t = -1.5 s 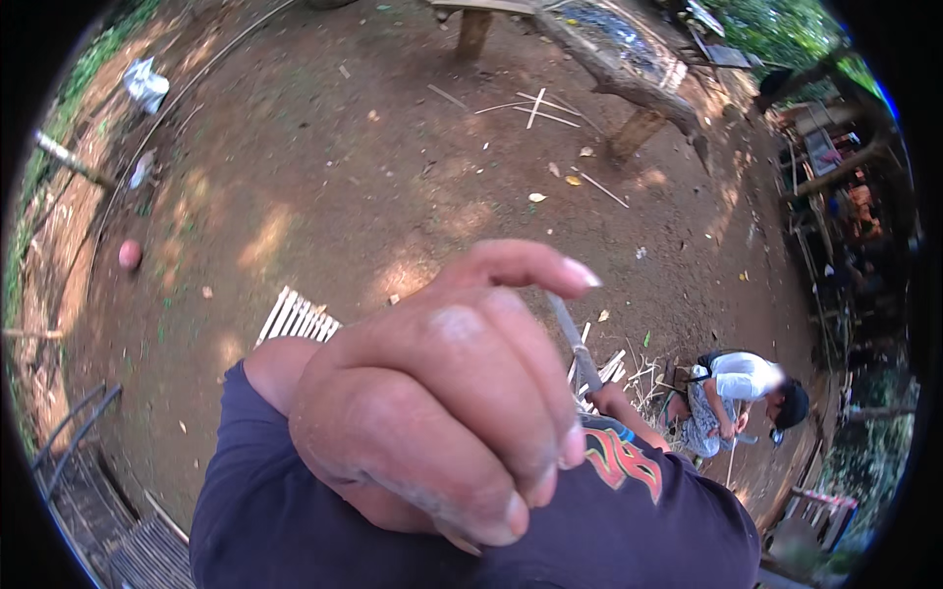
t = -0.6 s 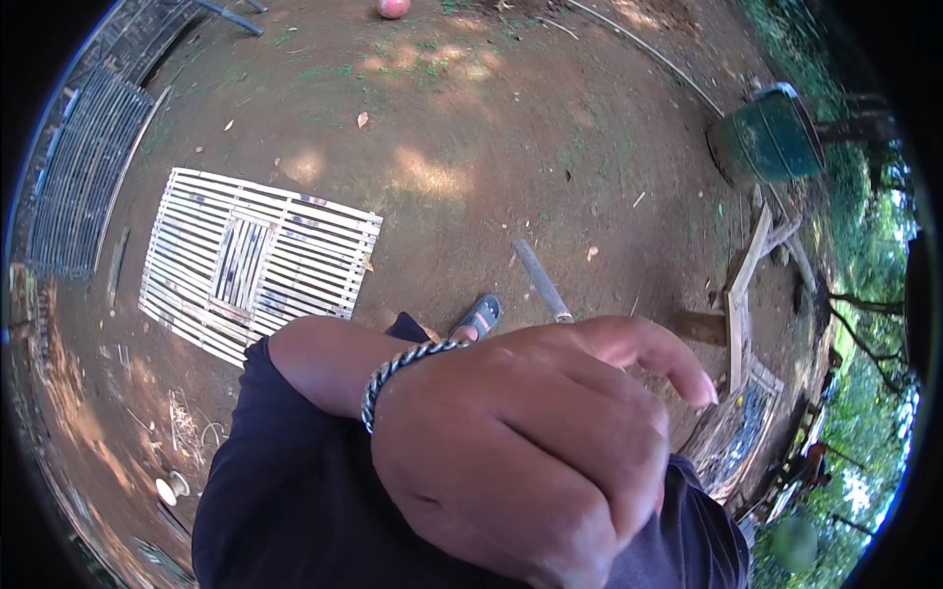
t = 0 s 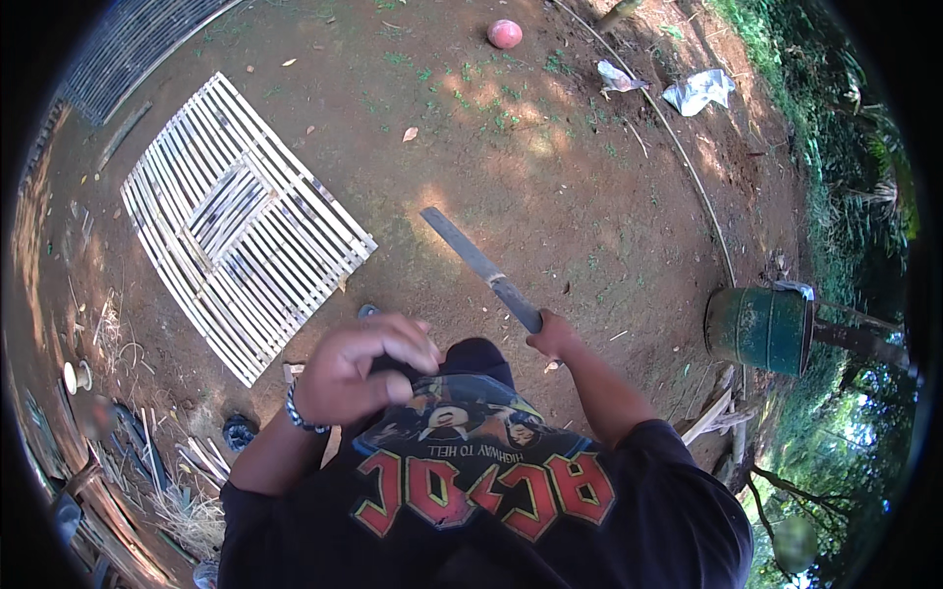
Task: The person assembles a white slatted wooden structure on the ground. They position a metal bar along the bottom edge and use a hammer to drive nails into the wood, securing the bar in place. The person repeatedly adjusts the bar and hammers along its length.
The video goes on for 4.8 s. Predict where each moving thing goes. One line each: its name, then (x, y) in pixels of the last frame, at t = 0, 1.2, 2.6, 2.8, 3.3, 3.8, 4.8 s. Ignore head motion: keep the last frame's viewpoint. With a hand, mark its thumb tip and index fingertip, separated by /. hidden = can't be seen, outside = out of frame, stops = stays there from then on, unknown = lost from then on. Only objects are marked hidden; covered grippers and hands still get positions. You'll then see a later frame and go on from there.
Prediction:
long grey metal bar: (483, 269) (430, 237) (424, 247) (428, 244) (416, 245) (354, 263) (349, 261)
white slatted wooden panel: (231, 214) (231, 214) (231, 214) (231, 214) (297, 272) stops
dry yellowish leaf: (342, 284) (337, 280) (305, 326) stops
left hand: (404, 386)/(416, 373) (344, 288)/(332, 292) (320, 315)/(317, 325) (315, 296)/(317, 301) (304, 299)/(309, 294) stops
right hand: (532, 340)/(543, 318) (475, 202)/(459, 194) (476, 216)/(462, 206) (476, 216)/(461, 207) (463, 216)/(449, 207) (391, 231)/(376, 221) (384, 232)/(374, 214)

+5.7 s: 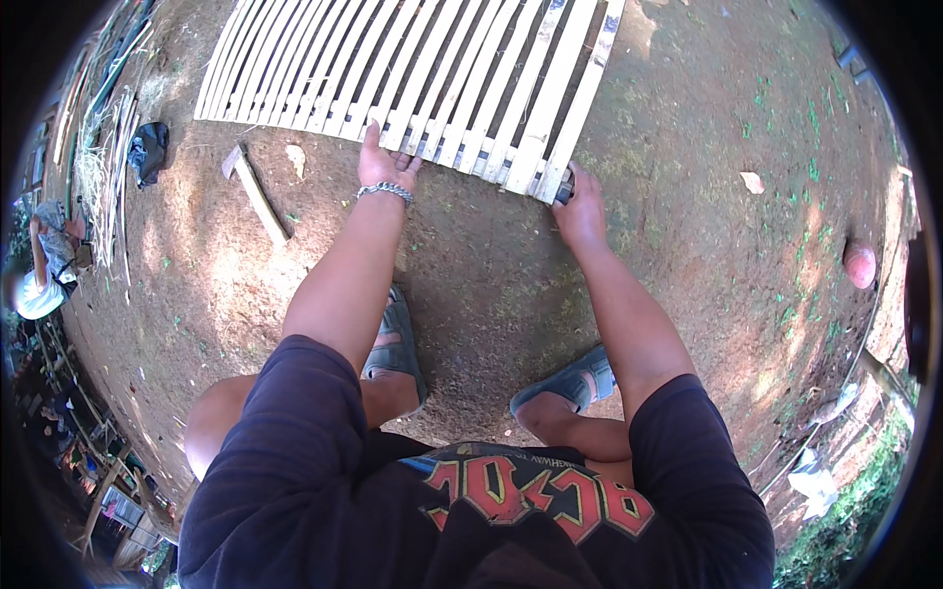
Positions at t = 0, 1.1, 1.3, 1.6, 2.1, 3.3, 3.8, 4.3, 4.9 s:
long grey metal bar: (474, 162) (442, 160) (438, 162) (435, 160) (434, 158) (436, 170) (479, 184) stops
hatchet with wooden handle: (255, 193) (255, 193) (255, 193) (255, 193) (255, 193) (255, 193) (255, 193) (252, 185) (252, 167)
right hand: (555, 202)/(573, 164) (563, 213)/(580, 164) (557, 211)/(577, 163) (558, 211)/(582, 164) (554, 214)/(573, 165) (554, 221)/(571, 170) (573, 226)/(605, 180) (546, 304)/(574, 258) (493, 292)/(526, 260)

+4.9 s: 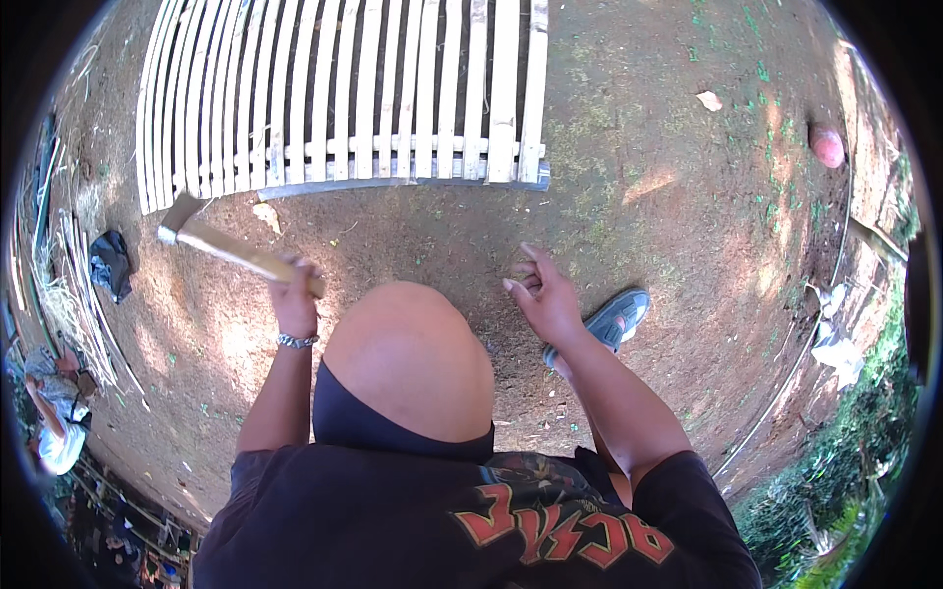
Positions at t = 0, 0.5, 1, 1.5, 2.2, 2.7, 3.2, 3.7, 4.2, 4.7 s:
hatchet with wooden handle: (233, 250) (563, 254) (561, 225) (567, 219) (552, 204) (565, 206) (561, 216) (559, 203) (591, 221) (564, 223)
left hand: (303, 258)/(299, 255) (514, 320)/(501, 312) (498, 186)/(530, 127) (503, 184)/(530, 125) unknown
right hand: (506, 280)/(525, 240) (529, 264)/(538, 247) (550, 259)/(563, 232) (551, 255)/(565, 225) (548, 250)/(556, 224) (535, 247)/(546, 235) (527, 255)/(538, 240) (542, 248)/(555, 221) (550, 243)/(564, 218) (548, 264)/(563, 238)

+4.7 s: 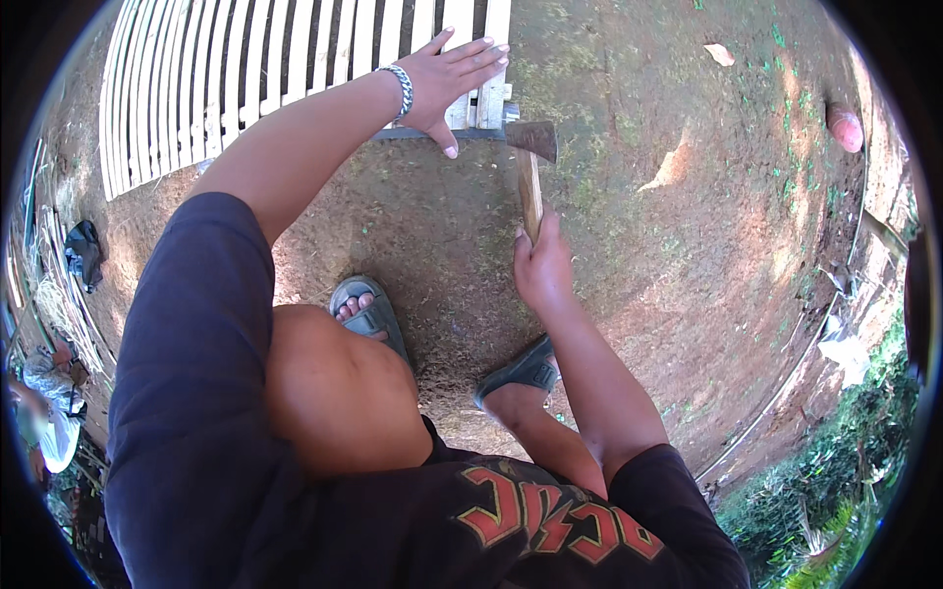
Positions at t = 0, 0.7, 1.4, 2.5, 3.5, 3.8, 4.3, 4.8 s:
hatchet with wooden handle: (529, 177) (476, 173) (496, 138) (504, 120) (498, 127) (520, 133) (561, 153) (550, 125)
right hand: (522, 233)/(540, 202) (494, 227)/(503, 191) (541, 192)/(539, 161) (565, 163)/(553, 141) (539, 184)/(539, 159) (512, 200)/(528, 169) (548, 205)/(569, 177) (543, 180)/(563, 151)

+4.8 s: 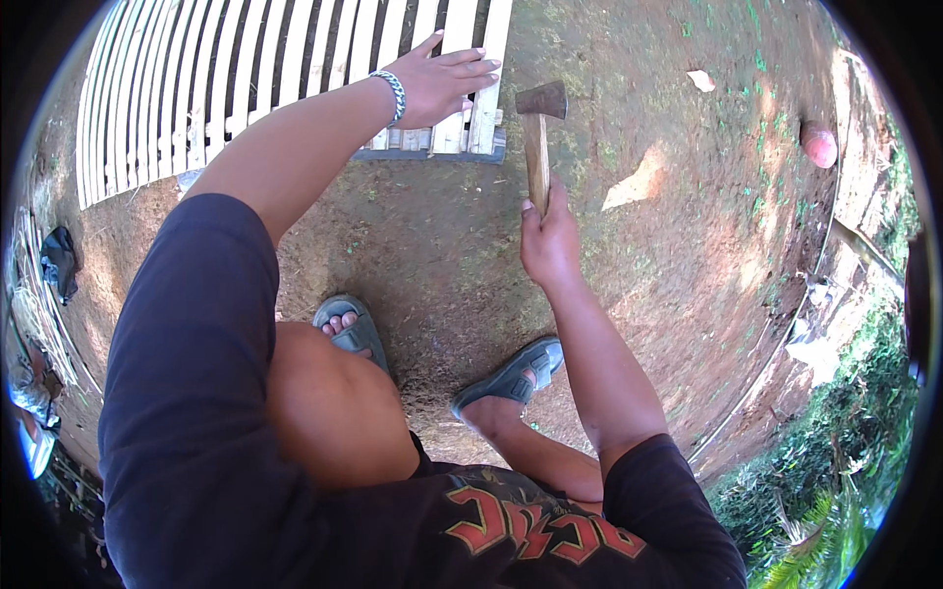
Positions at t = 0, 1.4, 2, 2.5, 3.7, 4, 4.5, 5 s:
hatchet with wooden handle: (538, 150) (438, 163) (444, 159) (460, 156) (463, 138) (466, 137) (473, 149) (502, 155)
left hand: (464, 100)/(491, 76) (389, 118)/(429, 97) (383, 122)/(429, 98) (391, 122)/(431, 101) stops
right hand: (529, 205)/(549, 176) (483, 220)/(475, 175) (495, 210)/(478, 166) (503, 208)/(499, 178) (491, 191)/(496, 165) (496, 187)/(502, 161) (509, 198)/(511, 177) (495, 200)/(502, 177)

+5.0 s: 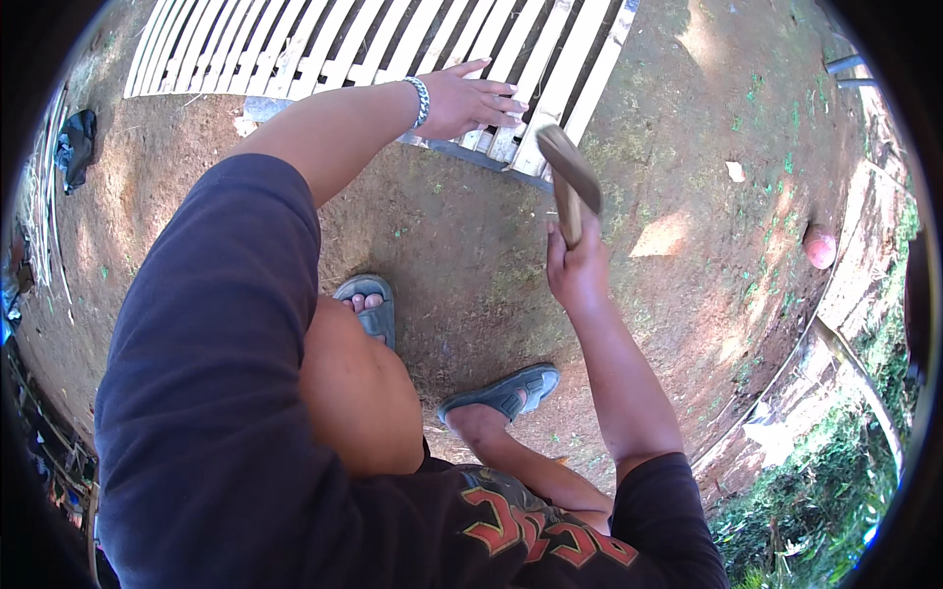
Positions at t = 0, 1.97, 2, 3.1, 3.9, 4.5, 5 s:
hatchet with wooden handle: (567, 191) (510, 150) (512, 145) (491, 150) (475, 178) (518, 144) (500, 162)
left hand: (478, 126)/(513, 126) (461, 107)/(494, 98) (460, 107)/(492, 98) (446, 104)/(486, 76) stops
right hand: (550, 228)/(561, 210) (543, 216)/(547, 179) (539, 215)/(545, 176) (519, 213)/(525, 178) (530, 217)/(521, 181) (534, 207)/(542, 177) (518, 214)/(533, 202)

